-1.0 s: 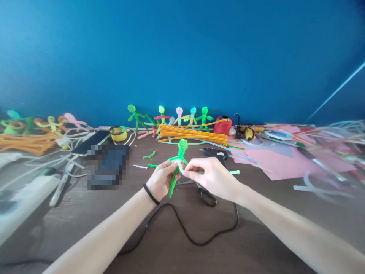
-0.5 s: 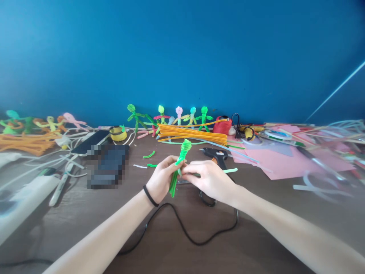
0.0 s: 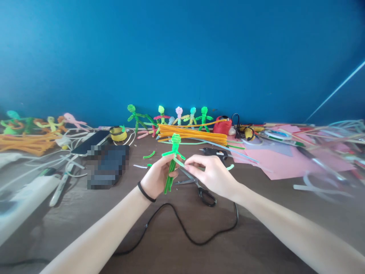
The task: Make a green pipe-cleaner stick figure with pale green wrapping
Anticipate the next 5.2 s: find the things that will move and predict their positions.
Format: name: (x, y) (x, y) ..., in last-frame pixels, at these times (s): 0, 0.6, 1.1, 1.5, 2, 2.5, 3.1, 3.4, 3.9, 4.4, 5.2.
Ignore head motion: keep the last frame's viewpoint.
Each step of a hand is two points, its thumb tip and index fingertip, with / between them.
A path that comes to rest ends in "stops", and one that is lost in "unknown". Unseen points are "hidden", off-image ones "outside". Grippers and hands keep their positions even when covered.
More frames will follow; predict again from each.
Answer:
green pipe-cleaner stick figure: (173, 155) (179, 158) (190, 169) (199, 188) (194, 186) (185, 162) (177, 155) (181, 157) (193, 170) (203, 193) (191, 170)
pale green pipe cleaner: (184, 164) (189, 163) (188, 172) (194, 175) (194, 179) (187, 169) (188, 163) (189, 163) (191, 175) (192, 173) (190, 166)
left hand: (175, 156)/(178, 158) (180, 162)/(183, 165) (189, 172)/(186, 172) (198, 190)/(194, 188) (196, 187)/(193, 183) (185, 165)/(184, 171) (178, 159)/(175, 165) (182, 162)/(178, 166) (189, 178)/(185, 186) (201, 193)/(198, 204) (190, 176)/(194, 182)
right hand: (187, 168)/(184, 171) (189, 164)/(191, 170) (196, 168)/(198, 170) (194, 175)/(196, 174) (192, 175)/(194, 179) (188, 171)/(190, 175) (192, 165)/(193, 170) (193, 165)/(194, 168) (197, 172)/(196, 176) (192, 167)/(194, 169) (193, 164)/(192, 167)

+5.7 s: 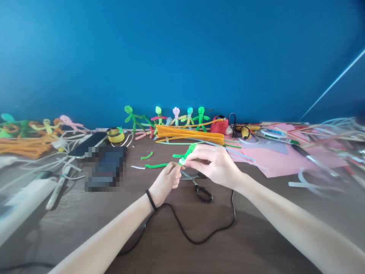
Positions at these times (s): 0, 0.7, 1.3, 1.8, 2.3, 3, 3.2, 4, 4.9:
green pipe-cleaner stick figure: (184, 158) (175, 148) (203, 178) (199, 181) (184, 155) (181, 151) (196, 168) (190, 171) (191, 164)
pale green pipe cleaner: (182, 162) (182, 163) (192, 172) (188, 172) (185, 161) (186, 162) (191, 170) (187, 170) (187, 167)
left hand: (183, 165)/(181, 171) (173, 157)/(172, 164) (191, 183)/(186, 192) (193, 184)/(189, 194) (177, 162)/(179, 171) (175, 161)/(174, 169) (186, 175)/(183, 184) (185, 176)/(183, 182) (182, 172)/(176, 180)
right hand: (187, 163)/(185, 167) (188, 170)/(189, 173) (194, 168)/(191, 170) (189, 166)/(188, 169) (190, 163)/(189, 165) (192, 166)/(190, 166) (195, 166)/(194, 168) (187, 168)/(189, 172) (194, 166)/(192, 167)

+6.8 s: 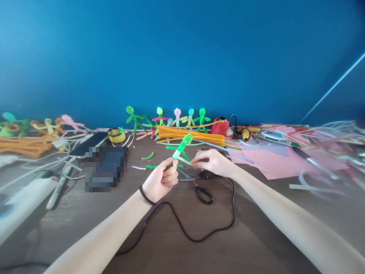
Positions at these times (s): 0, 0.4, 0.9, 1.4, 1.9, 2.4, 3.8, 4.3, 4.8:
green pipe-cleaner stick figure: (179, 151) (201, 186) (192, 174) (180, 154) (178, 150) (200, 181) (180, 154) (184, 156) (200, 186)
pale green pipe cleaner: (184, 161) (192, 177) (188, 171) (182, 159) (184, 161) (193, 177) (183, 158) (181, 159) (194, 181)
left hand: (174, 160)/(174, 167) (192, 188)/(189, 198) (185, 179)/(184, 186) (174, 161)/(175, 168) (173, 159)/(174, 165) (190, 186)/(186, 194) (174, 162)/(176, 168) (177, 164)/(175, 173) (189, 189)/(186, 197)
right hand: (193, 166)/(191, 167) (194, 170)/(192, 173) (191, 167)/(190, 170) (192, 163)/(189, 165) (190, 167)/(190, 170) (193, 169)/(193, 169) (191, 164)/(192, 167) (191, 165)/(190, 167) (195, 173)/(194, 174)

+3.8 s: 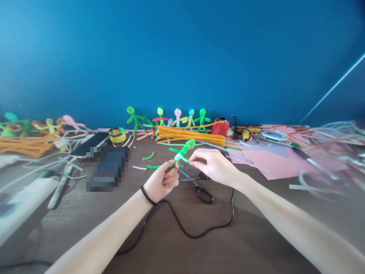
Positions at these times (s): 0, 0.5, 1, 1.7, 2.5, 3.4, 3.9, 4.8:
green pipe-cleaner stick figure: (181, 154) (184, 156) (200, 186) (194, 176) (182, 154) (185, 156) (199, 175) (202, 187)
pale green pipe cleaner: (183, 158) (181, 159) (194, 181) (191, 175) (182, 157) (181, 160) (193, 177) (197, 187)
left hand: (174, 162)/(177, 168) (177, 164)/(175, 172) (190, 189)/(186, 197) (188, 181)/(185, 187) (175, 161)/(177, 168) (178, 166)/(173, 175) (188, 182)/(181, 192) (193, 189)/(190, 198)
right hand: (192, 164)/(192, 166) (192, 164)/(190, 167) (195, 173)/(194, 174) (193, 168)/(187, 173) (192, 166)/(190, 165) (189, 167)/(188, 166) (193, 173)/(186, 170) (198, 177)/(190, 172)

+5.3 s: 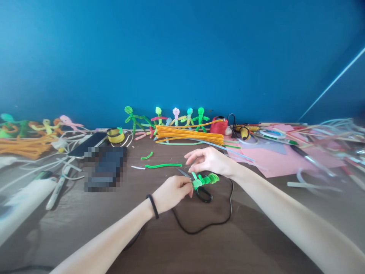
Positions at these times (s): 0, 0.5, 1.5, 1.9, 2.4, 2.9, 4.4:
green pipe-cleaner stick figure: (200, 183) (193, 172) (183, 157) (179, 154) (181, 151) (181, 152) (186, 157)
pale green pipe cleaner: (196, 183) (189, 175) (181, 160) (177, 156) (179, 155) (180, 157) (189, 160)
left hand: (191, 186)/(191, 197) (185, 177)/(185, 187) (177, 167)/(181, 175) (173, 160)/(176, 167) (177, 161)/(181, 166) (183, 166)/(183, 168) (184, 171)/(181, 164)
right hand: (191, 172)/(188, 167) (187, 169)/(190, 174) (192, 157)/(193, 162) (186, 159)/(188, 163) (185, 159)/(186, 162) (187, 160)/(189, 165) (190, 155)/(193, 156)

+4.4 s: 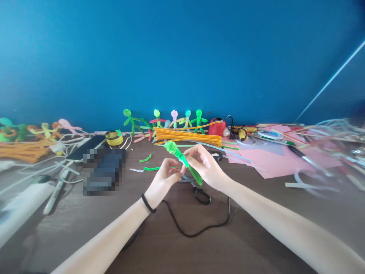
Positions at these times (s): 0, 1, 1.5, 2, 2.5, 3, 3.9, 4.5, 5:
green pipe-cleaner stick figure: (184, 160) (181, 172) (180, 171) (179, 173) (177, 171) (177, 171) (176, 171) (178, 172) (178, 174)
pale green pipe cleaner: (186, 163) (186, 172) hidden hidden hidden hidden hidden hidden hidden
right hand: (187, 158)/(190, 159) (187, 167)/(188, 169) (185, 168)/(187, 169) (183, 170)/(182, 173) (186, 173)/(181, 174) (186, 173)/(183, 174) (186, 173)/(179, 173) (183, 174)/(180, 174) (183, 175)/(181, 176)

